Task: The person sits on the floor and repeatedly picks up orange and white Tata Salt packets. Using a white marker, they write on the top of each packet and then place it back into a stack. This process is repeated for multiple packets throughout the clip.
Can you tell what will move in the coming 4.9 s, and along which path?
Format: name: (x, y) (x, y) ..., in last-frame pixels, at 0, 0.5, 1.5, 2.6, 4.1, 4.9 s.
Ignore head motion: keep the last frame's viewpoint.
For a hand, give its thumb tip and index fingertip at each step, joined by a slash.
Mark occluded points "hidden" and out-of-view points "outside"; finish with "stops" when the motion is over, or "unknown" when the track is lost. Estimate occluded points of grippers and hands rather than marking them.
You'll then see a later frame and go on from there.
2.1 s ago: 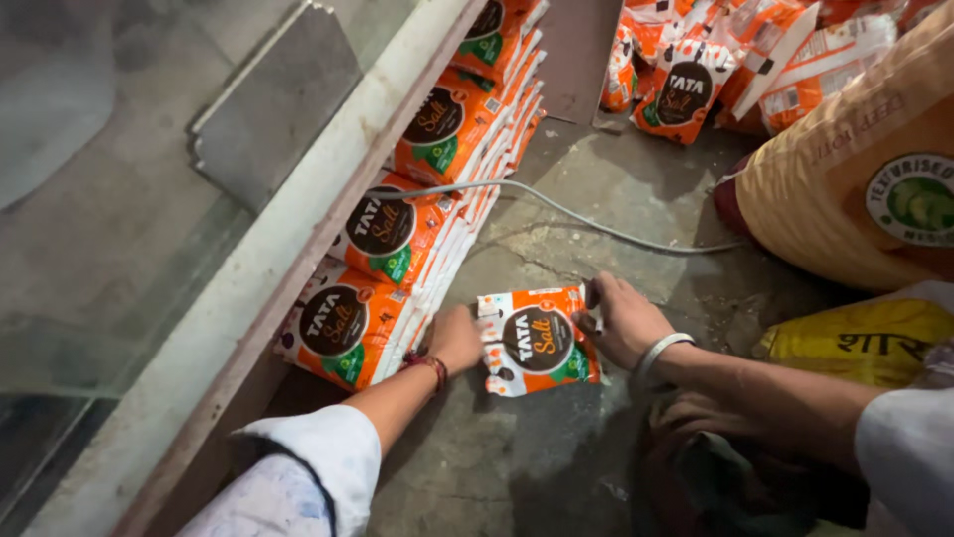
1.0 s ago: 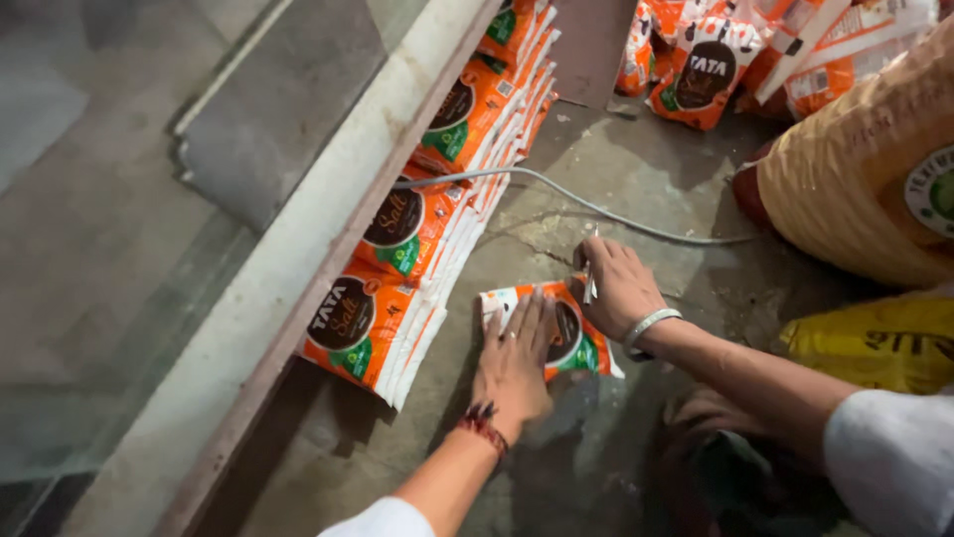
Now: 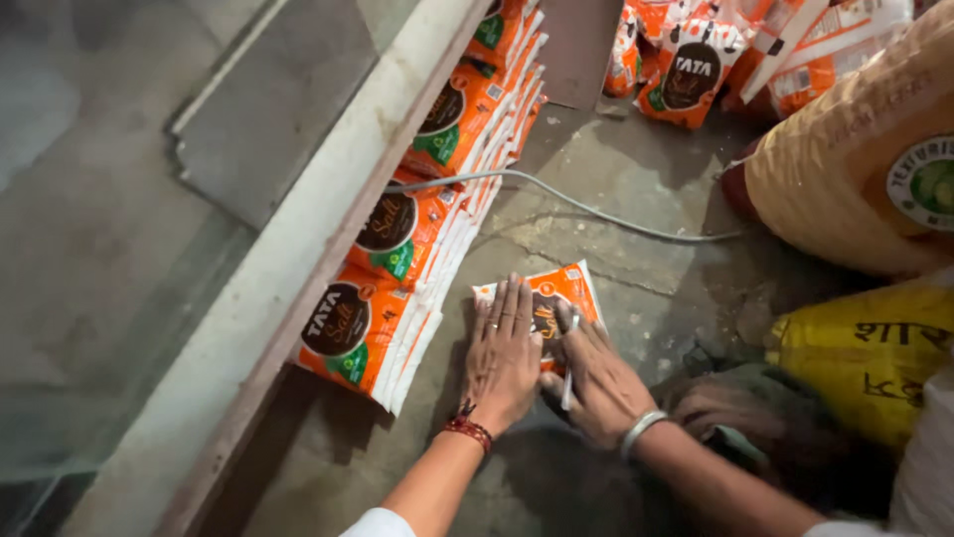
white marker: (569, 365) (623, 352) (594, 308) (599, 322) hidden (506, 308)
orange and white Tata Salt packet: (540, 318) (538, 314) (537, 320) (538, 325) hidden (406, 329)
left hand: (545, 336)/(523, 282) (587, 358)/(581, 294) (558, 312)/(533, 255) (509, 317)/(498, 314) (400, 309)/(385, 289) (422, 288)/(392, 271)
right hand: (548, 381)/(566, 309) (611, 321)/(630, 321) (578, 290)/(603, 259) (577, 314)/(609, 314) (386, 327)/(381, 311) (480, 310)/(497, 296)

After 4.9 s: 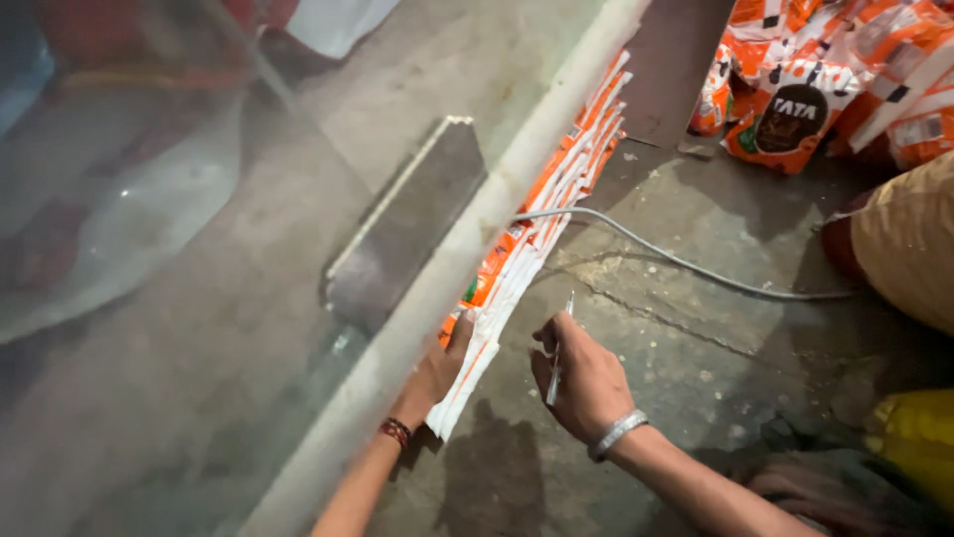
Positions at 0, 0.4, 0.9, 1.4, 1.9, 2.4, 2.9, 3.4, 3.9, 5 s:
white marker: (559, 355) (569, 357) (707, 250) (801, 173) (799, 156) (762, 211) (705, 396) (709, 357) (680, 362) (692, 359)
orange and white Tata Salt packet: (455, 358) (422, 362) (393, 336) stops
orange and white Tata Salt packet: (790, 116) (790, 116) (790, 116) (790, 116) (789, 99) (736, 203) (641, 373) (643, 373) (634, 373) (633, 368)
left hand: (476, 323)/(448, 302) (471, 315)/(418, 269) (654, 292)/(645, 233) (683, 275)/(685, 257) (701, 284)/(701, 264) (664, 323)/(696, 282) (565, 408)/(555, 389) (651, 396)/(632, 323) (637, 397)/(626, 325) (640, 426)/(643, 373)
right hand: (532, 354)/(550, 341) (534, 344)/(559, 340) (683, 219)/(707, 221) (786, 156)/(820, 161) (799, 134)/(813, 134) (738, 184)/(747, 182) (702, 390)/(702, 379) (674, 364)/(672, 357) (657, 367)/(655, 354) (673, 343)/(677, 336)

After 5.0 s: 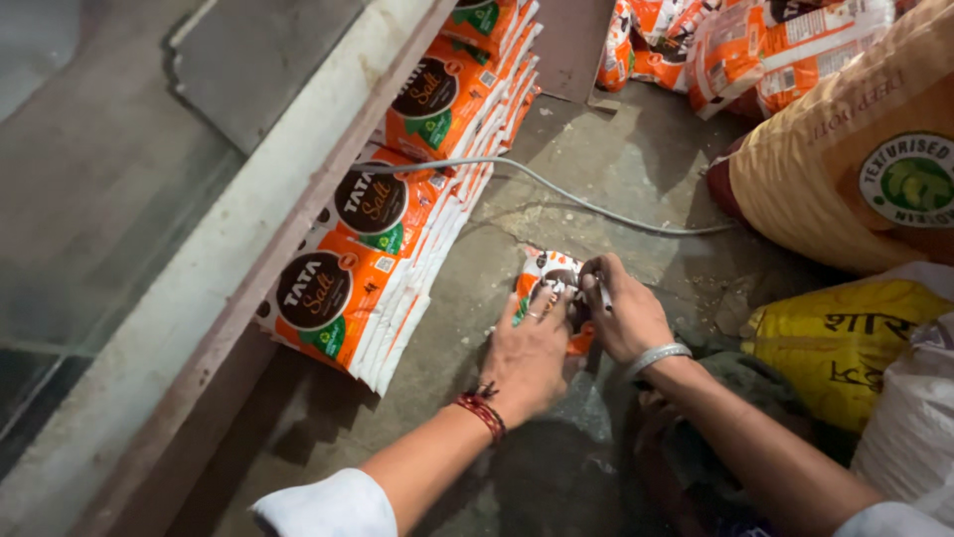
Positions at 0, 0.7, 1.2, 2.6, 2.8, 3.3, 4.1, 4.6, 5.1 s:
white marker: (604, 292) (598, 300) (583, 294) (597, 269) (592, 277) (571, 280) (571, 291) (569, 282) (566, 295)
orange and white Tata Salt packet: (553, 301) (552, 303) (552, 304) (518, 321) (503, 296) (500, 288) (525, 324) (510, 321) (510, 320)
left hand: (562, 357)/(563, 311) (565, 369)/(560, 306) (557, 343)/(540, 283) (501, 272)/(515, 281) (471, 246)/(496, 253) (507, 302)/(503, 271) (534, 296)/(512, 252) (534, 351)/(516, 292) (562, 376)/(539, 302)
right hand: (587, 279)/(591, 274) (580, 286)/(587, 278) (565, 288)/(582, 268) (535, 264)/(565, 266) (532, 283)/(567, 280) (530, 307)/(557, 283) (547, 267)/(562, 267) (548, 257)/(559, 256) (541, 272)/(549, 277)

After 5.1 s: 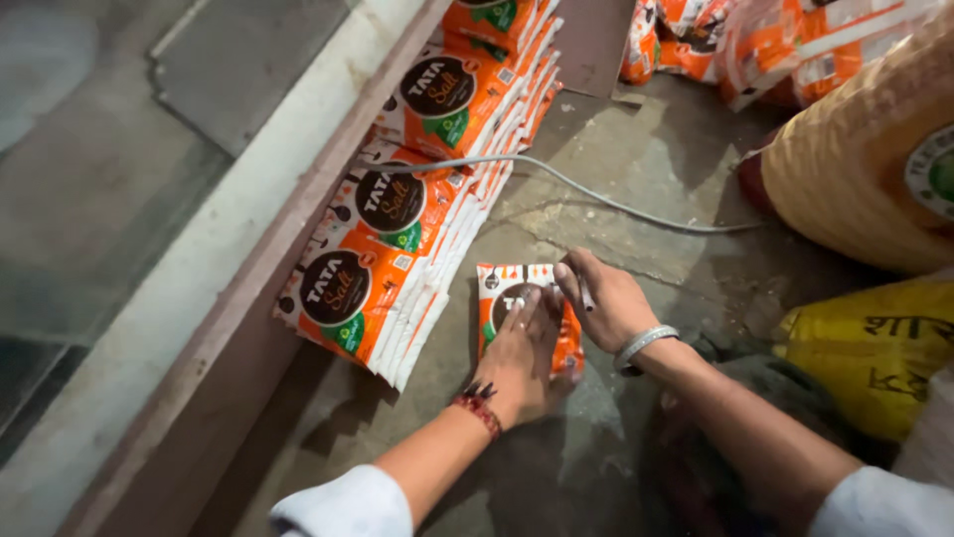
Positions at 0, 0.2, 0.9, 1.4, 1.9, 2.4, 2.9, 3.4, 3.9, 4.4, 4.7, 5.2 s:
white marker: (584, 294) (590, 289) (580, 289) (585, 288) (587, 283) (582, 288) (578, 302) (585, 298) (585, 241) (498, 171) (518, 148) (523, 165)
orange and white Tata Salt packet: (528, 319) (528, 325) (518, 308) (516, 308) (518, 308) (517, 308) (518, 309) (531, 311) (473, 276) (408, 227) (428, 237) (423, 202)
grey cable: (560, 176) (560, 176) (560, 176) (560, 176) (560, 176) (560, 176) (560, 176) (560, 176) (560, 176) (550, 179) (549, 154) (559, 174)
left hand: (581, 376)/(558, 301) (563, 385)/(549, 314) (533, 353)/(499, 283) (530, 293)/(491, 242) (532, 303)/(505, 250) (516, 310)/(482, 274) (509, 302)/(491, 295) (530, 302)/(521, 298) (441, 271)/(431, 247) (416, 276)/(410, 250) (406, 269)/(402, 263) (396, 208)/(395, 218)
right hand: (559, 270)/(567, 275) (563, 266)/(575, 269) (554, 267)/(568, 271) (559, 272)/(570, 272) (563, 264)/(571, 260) (560, 273)/(571, 268) (553, 289)/(566, 286) (562, 280)/(575, 282) (560, 216)/(564, 220) (501, 177)/(502, 146) (506, 155)/(510, 140) (509, 171)/(513, 152)

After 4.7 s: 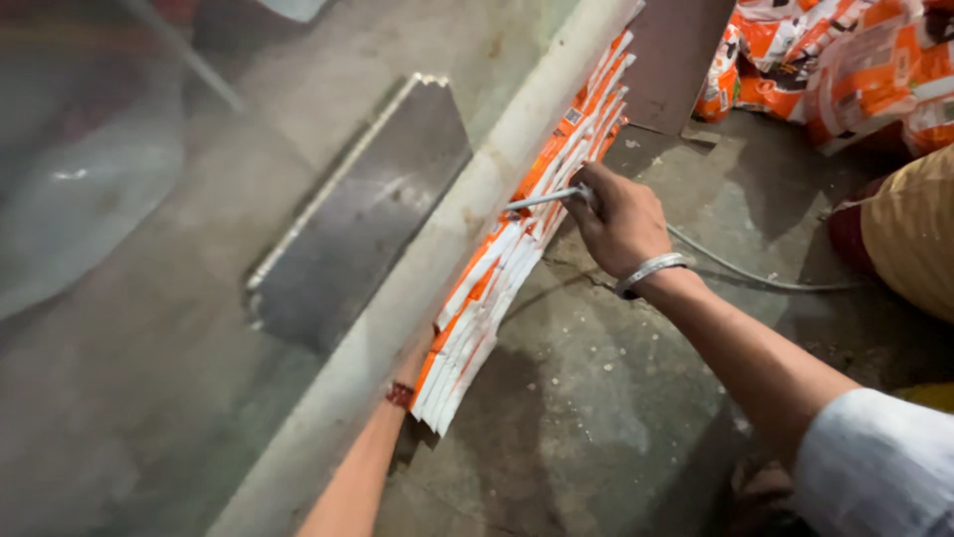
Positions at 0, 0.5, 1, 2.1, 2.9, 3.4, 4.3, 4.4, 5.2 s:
white marker: (586, 194) (591, 215) (576, 226) (782, 115) (754, 88) (739, 73) hidden hidden (700, 314)
orange and white Tata Salt packet: (480, 272) (479, 240) (458, 230) (444, 225) stops
orange and white Tata Salt packet: (720, 81) (720, 81) (720, 81) (720, 81) (720, 81) (727, 72) (687, 300) (631, 331) (637, 386)
grey cable: (619, 201) (630, 224) (619, 233) (610, 232) stops
left hand: (456, 304)/(451, 296) (452, 246)/(449, 253) (499, 270)/(442, 216) (659, 283)/(673, 232) (670, 282)/(672, 274) (649, 275)/(670, 236) (607, 302)/(601, 275) (605, 331)/(597, 308) (627, 387)/(656, 324)
right hand: (573, 201)/(578, 185) (576, 221)/(581, 200) (578, 240)/(574, 209) (793, 130)/(815, 137) (694, 92)/(741, 88) (728, 73)/(742, 83) (704, 296)/(716, 275) (660, 376)/(673, 353) (674, 344)/(680, 341)

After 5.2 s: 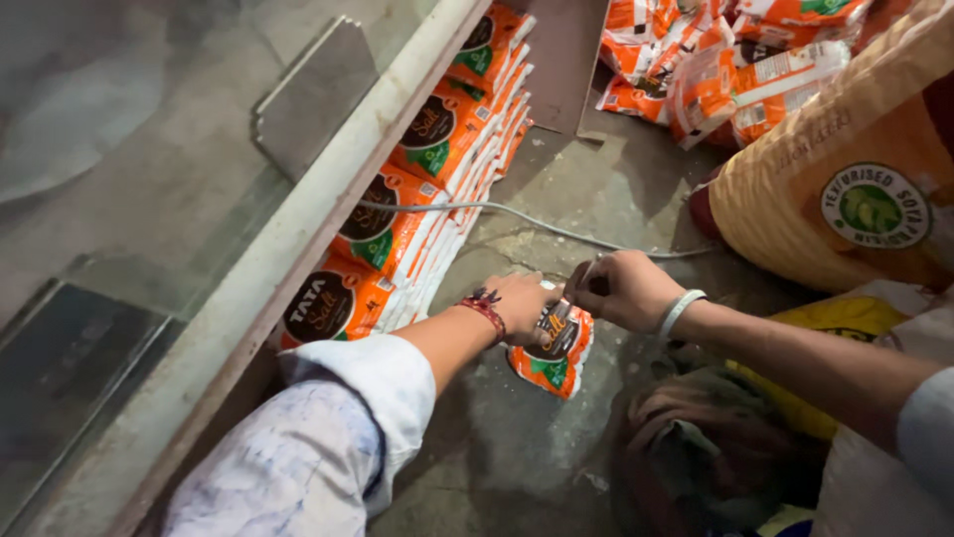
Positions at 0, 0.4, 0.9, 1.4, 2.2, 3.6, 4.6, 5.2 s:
white marker: (593, 273) (577, 273) (571, 271) (572, 239) (585, 294) (555, 295) (575, 297) (577, 299)
orange and white Tata Salt packet: (552, 343) (551, 343) (551, 345) (551, 341) (545, 344) (541, 349) (524, 337) (532, 341)
left hand: (544, 345)/(564, 290) (544, 346)/(560, 300) (544, 347)/(558, 300) (541, 346)/(563, 289) (534, 337)/(526, 321) (530, 349)/(520, 315) (508, 314)/(500, 312) (482, 306)/(481, 315)
right hand: (575, 298)/(581, 298) (562, 297)/(567, 296) (558, 298)/(562, 295) (575, 260)/(587, 268) (568, 342)/(574, 337) (557, 314)/(569, 313) (566, 323)/(585, 318) (566, 317)/(575, 322)

